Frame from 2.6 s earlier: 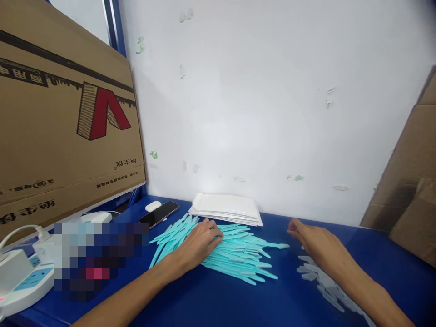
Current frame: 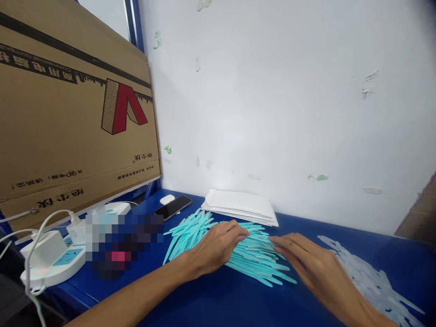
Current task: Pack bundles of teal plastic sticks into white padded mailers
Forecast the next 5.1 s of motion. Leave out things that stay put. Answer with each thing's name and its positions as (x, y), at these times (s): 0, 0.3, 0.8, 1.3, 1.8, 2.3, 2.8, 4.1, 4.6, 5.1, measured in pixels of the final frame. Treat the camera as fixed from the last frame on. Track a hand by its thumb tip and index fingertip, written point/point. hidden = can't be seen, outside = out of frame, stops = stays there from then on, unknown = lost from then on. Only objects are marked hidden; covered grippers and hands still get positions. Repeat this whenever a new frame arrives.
left hand: (243, 237)/(249, 237) (244, 239)/(250, 237) (244, 240)/(251, 238) (243, 239)/(251, 239) (242, 240)/(251, 240) (244, 246)/(252, 243) (243, 243)/(250, 242) (186, 218)/(190, 221) (225, 224)/(224, 225) (232, 232)/(234, 232)
right hand: (283, 251)/(269, 241) (283, 251)/(269, 240) (283, 250)/(269, 241) (282, 253)/(267, 240) (287, 255)/(266, 237) (288, 251)/(269, 240) (282, 256)/(264, 239) (286, 244)/(274, 239) (311, 231)/(303, 228) (331, 244)/(325, 244)

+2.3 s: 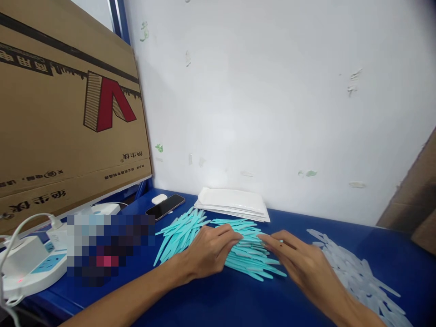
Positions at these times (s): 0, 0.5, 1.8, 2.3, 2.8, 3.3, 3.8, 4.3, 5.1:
clear plastic cap: hidden hidden hidden hidden hidden hidden (301, 239) (289, 226) (269, 229)
left hand: (235, 243)/(243, 240) (234, 240)/(241, 240) (178, 217)/(182, 220) (217, 222)/(217, 223) (225, 230)/(227, 229) (224, 228)/(222, 231) stops
right hand: (277, 246)/(259, 236) (272, 252)/(255, 236) (276, 240)/(265, 235) (300, 226)/(294, 223) (319, 237)/(314, 237) (312, 236)/(315, 244) (303, 234)/(306, 242) (297, 228)/(289, 226) (281, 235)/(268, 229)

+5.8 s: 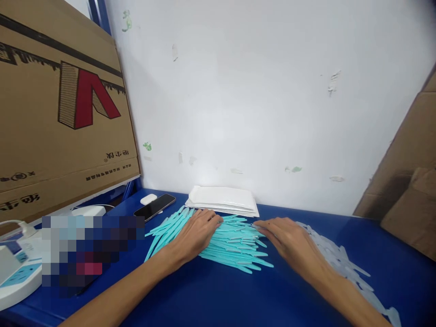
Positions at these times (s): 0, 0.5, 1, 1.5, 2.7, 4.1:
teal plastic stick: (226, 222) (230, 224) (232, 230) (232, 229) hidden hidden
clear plastic cap: (252, 225) (249, 226) (246, 232) (243, 229) hidden hidden
left hand: (217, 224)/(220, 225) (221, 227)/(223, 229) (220, 232)/(228, 235) (219, 231)/(229, 231) (204, 219)/(203, 220) (224, 231)/(227, 232)
right hand: (263, 230)/(255, 226) (260, 233)/(252, 229) (259, 238)/(248, 232) (256, 238)/(246, 228) (261, 238)/(257, 239) (305, 227)/(306, 231)

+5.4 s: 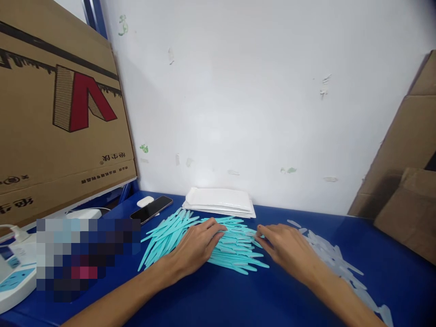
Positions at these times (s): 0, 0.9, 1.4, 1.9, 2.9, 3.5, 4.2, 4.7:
teal plastic stick: (230, 229) (230, 234) (228, 232) (229, 240) hidden hidden hidden hidden
clear plastic cap: (253, 233) (247, 233) (245, 234) (240, 240) hidden hidden hidden hidden
left hand: (222, 233)/(228, 231) (223, 237)/(227, 238) (221, 234)/(225, 235) (224, 242)/(226, 244) (181, 211)/(178, 215) (211, 229)/(210, 231) (212, 226)/(213, 228) (214, 226)/(217, 225)
right hand: (259, 235)/(261, 241) (257, 234)/(262, 244) (253, 235)/(252, 235) (248, 244)/(243, 241) (258, 230)/(251, 225) (255, 233)/(248, 230) (294, 238)/(294, 238) (292, 237)/(292, 242)

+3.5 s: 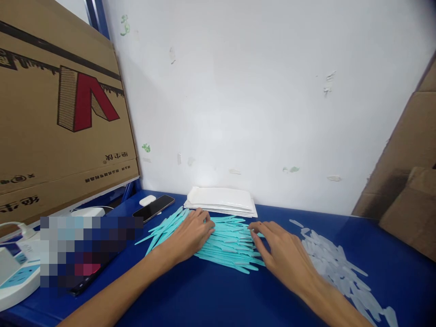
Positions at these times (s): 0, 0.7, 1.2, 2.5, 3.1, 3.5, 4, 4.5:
teal plastic stick: hidden hidden hidden (226, 224) (226, 224) (227, 235) (225, 236) (230, 233)
clear plastic cap: hidden hidden hidden (254, 226) (249, 224) (243, 234) (240, 236) (238, 234)
left hand: (212, 228)/(212, 230) (213, 225)/(214, 227) (216, 224)/(218, 224) (219, 226)/(220, 228) (219, 226)/(219, 230) (223, 236)/(223, 237) (221, 237)/(221, 240) (221, 237)/(231, 229)
right hand: (256, 232)/(250, 229) (297, 237)/(296, 238) (294, 237)/(295, 242) (259, 230)/(254, 224) (262, 229)/(252, 224) (257, 238)/(245, 234) (256, 243)/(244, 234) (251, 244)/(241, 235)

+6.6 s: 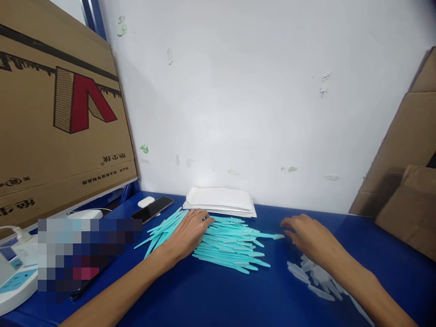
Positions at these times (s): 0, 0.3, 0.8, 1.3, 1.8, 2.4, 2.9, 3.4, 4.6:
clear plastic cap: hidden hidden hidden (291, 235) (264, 225) (257, 224) (254, 223) (252, 223) (252, 226)
left hand: (197, 226)/(213, 224) (192, 226)/(213, 222) (202, 221)/(211, 222) (205, 221)/(211, 220) (208, 223)/(215, 223) (209, 224)/(217, 225) (213, 226)/(217, 226) (213, 226)/(218, 225) (217, 227)/(223, 229)
right hand: (288, 229)/(281, 227) (295, 233)/(285, 228) (298, 237)/(293, 240) (303, 235)/(298, 240) (268, 224)/(266, 227) (266, 225)/(258, 224) (264, 224)/(257, 224) (264, 223)/(257, 224) (262, 225)/(258, 231)

